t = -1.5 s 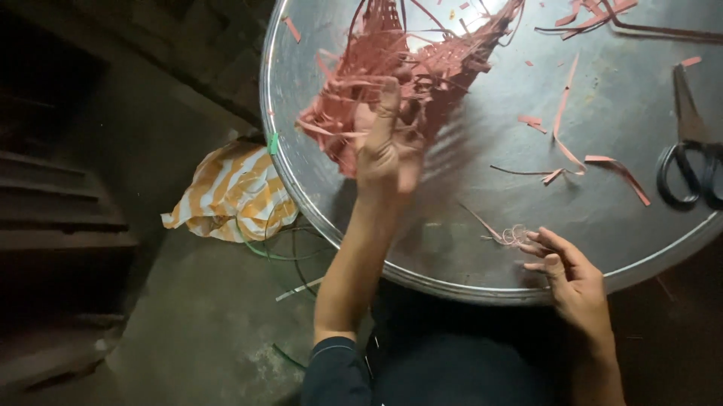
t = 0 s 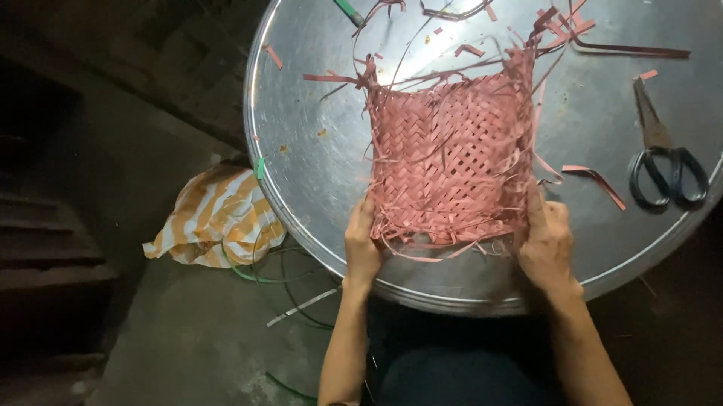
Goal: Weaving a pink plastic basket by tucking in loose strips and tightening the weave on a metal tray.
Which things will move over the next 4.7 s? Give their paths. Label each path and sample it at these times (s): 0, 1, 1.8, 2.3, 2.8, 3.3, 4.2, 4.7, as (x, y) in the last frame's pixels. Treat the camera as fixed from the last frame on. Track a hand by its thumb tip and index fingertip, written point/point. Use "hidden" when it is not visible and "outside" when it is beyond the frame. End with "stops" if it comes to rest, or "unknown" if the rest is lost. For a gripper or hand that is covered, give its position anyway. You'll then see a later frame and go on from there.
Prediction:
pink woven basket: (452, 158) (464, 161) (481, 160) (453, 160) (455, 159) (454, 162) (470, 161) (457, 157)
left hand: (389, 220)/(373, 194) (418, 235)/(383, 200) (396, 222)/(387, 196) (365, 237)/(377, 204) (371, 235)/(384, 206) (370, 231)/(383, 209) (400, 228)/(377, 195) (376, 223)/(379, 204)
right hand: (523, 222)/(531, 186) (513, 232)/(551, 184) (527, 225)/(567, 195) (532, 218)/(523, 197) (532, 223)/(516, 202) (531, 224)/(513, 204) (534, 220)/(552, 192) (533, 221)/(532, 197)

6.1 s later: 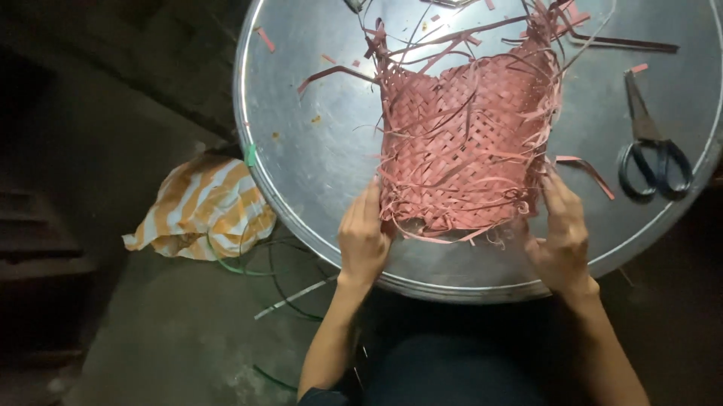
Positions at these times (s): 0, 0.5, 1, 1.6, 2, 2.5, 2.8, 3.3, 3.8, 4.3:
pink woven basket: (463, 144) (486, 146) (436, 138) (438, 139) (431, 137) (442, 132) (407, 115) (407, 134) stops
long pink plastic strip: (564, 109) (564, 109) (564, 109) (591, 170) (601, 191) (646, 228) (641, 234) (609, 244) (484, 305) (531, 272)
left hand: (374, 214)/(375, 178) (393, 205)/(380, 176) (359, 198)/(355, 172) (349, 240)/(328, 210) (475, 232)/(442, 202) (420, 219)/(428, 205) (332, 166)/(318, 140) (303, 199)/(289, 174) (441, 271)/(445, 239) (510, 276)/(507, 270)
right hand: (514, 212)/(545, 179) (545, 235)/(572, 172) (574, 176)/(572, 151) (588, 174)/(587, 166) (595, 224)/(593, 215) (631, 252)/(635, 239) (629, 256)/(633, 246) (607, 265)/(602, 256) (537, 300)/(532, 306) (531, 275)/(530, 257)

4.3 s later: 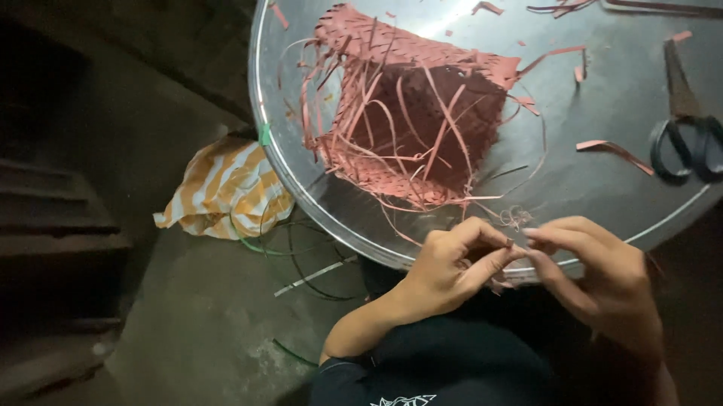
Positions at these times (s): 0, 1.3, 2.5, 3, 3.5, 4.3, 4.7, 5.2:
long pink plastic strip: (517, 248) (519, 305) hidden (564, 94) stops
thin pink plastic strand: hidden hidden (275, 307) (461, 286) (526, 265) (501, 91) (495, 96) (492, 99)
left hand: (509, 255)/(507, 249) (515, 301)/(514, 302) (233, 300)/(245, 296) (447, 282)/(448, 277) (508, 277)/(506, 262) (474, 130)/(489, 97) (477, 114)/(481, 99) (478, 118)/(485, 90)
right hand: (534, 254)/(532, 236) (524, 315)/(534, 310) unknown

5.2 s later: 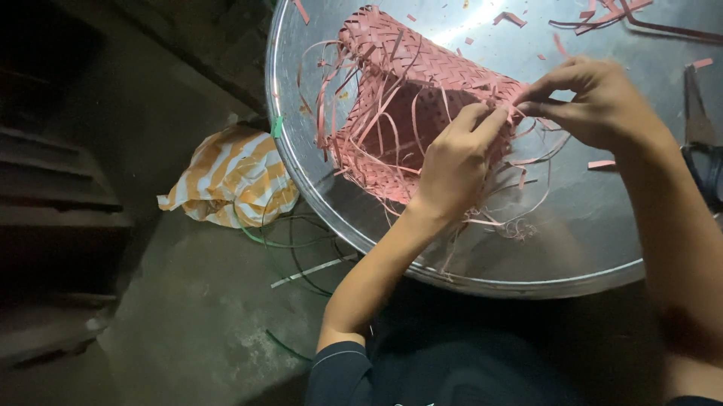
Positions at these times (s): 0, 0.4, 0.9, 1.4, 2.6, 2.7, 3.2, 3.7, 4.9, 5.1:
thin pink plastic strand: (514, 109) (511, 115) (499, 116) (492, 126) (503, 137) (505, 138) (508, 151) stops
left hand: (499, 127)/(509, 100) (479, 134)/(491, 121) (491, 130)/(486, 114) (484, 143)/(471, 133) (504, 163)/(494, 151) (502, 162)/(496, 150) (502, 154)/(497, 142) (503, 166)/(508, 146) (501, 159)/(502, 150) (498, 163)/(504, 150)
right hand: (518, 113)/(519, 101) (525, 123)/(520, 112) (508, 118)/(503, 111) (486, 126)/(488, 122) (502, 141)/(504, 130) (505, 150)/(505, 137) (506, 153)/(506, 149) (514, 158)/(516, 154) (501, 155)/(505, 146) (506, 155)/(508, 150)

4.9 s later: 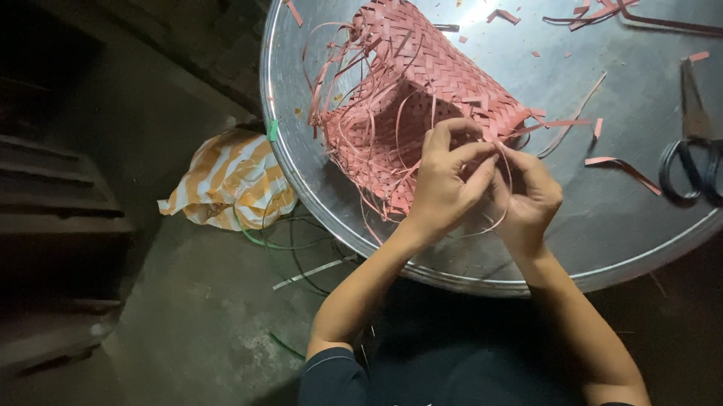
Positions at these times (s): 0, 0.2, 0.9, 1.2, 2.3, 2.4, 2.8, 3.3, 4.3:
pink woven basket: (418, 107) (420, 106) (418, 109) (422, 108) (427, 110) (427, 110) (422, 115) (425, 120) (419, 129)
thin pink plastic strand: (499, 149) (504, 149) (503, 150) (500, 146) (462, 160) (462, 160) (456, 186) (479, 199) (458, 219)
left hand: (494, 160)/(495, 151) (492, 164)/(498, 151) (478, 162)/(482, 154) (490, 148)/(483, 143) (446, 291)/(443, 290) (452, 290)/(450, 288) (445, 256)/(419, 232) (434, 235)/(415, 226) (426, 237)/(421, 223)
right hand: (495, 156)/(499, 147) (501, 155)/(502, 151) (498, 156)/(502, 151) (501, 148)/(505, 148) (491, 205)/(494, 187) (488, 192)/(502, 164) (493, 189)/(489, 187) (459, 246)/(454, 241) (468, 287)/(449, 269)

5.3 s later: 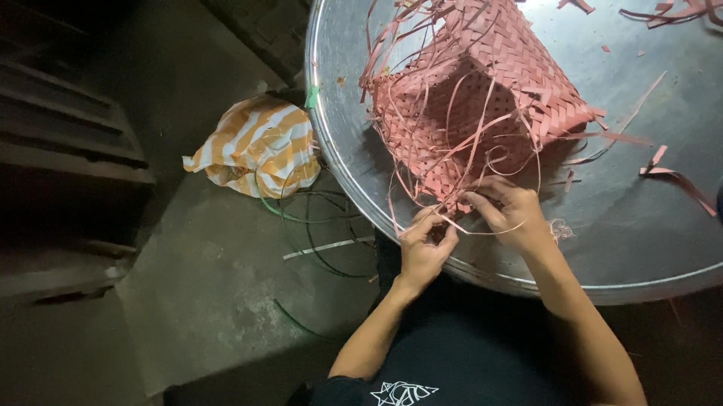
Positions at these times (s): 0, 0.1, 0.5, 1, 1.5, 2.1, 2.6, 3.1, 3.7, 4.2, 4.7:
pink woven basket: (474, 104) (474, 103) (475, 103) (474, 102) (477, 102) (479, 100) (476, 96) (476, 95) (482, 91) (483, 94) (485, 61)
thin pink plastic strand: (497, 158) (497, 158) (497, 157) (495, 159) (496, 162) (498, 161) (500, 162) (503, 161) (513, 162) (513, 162) hidden
left hand: (452, 229)/(450, 224) (452, 227)/(450, 222) (450, 226)/(449, 222) (451, 227)/(450, 223) (455, 224)/(453, 219) (457, 222)/(454, 215) (460, 224)/(458, 219) (462, 223)/(458, 215) (381, 230)/(389, 226) (406, 130)/(382, 118) (450, 121)/(413, 115)
right hand: (466, 195)/(466, 193) (465, 198)/(465, 195) (460, 193)/(462, 191) (455, 192)/(458, 196) (459, 202)/(463, 196) (454, 208)/(459, 196) (461, 208)/(466, 202) (482, 222)/(479, 217) (581, 302)/(633, 268) (601, 301)/(605, 286) (584, 288)/(588, 273)

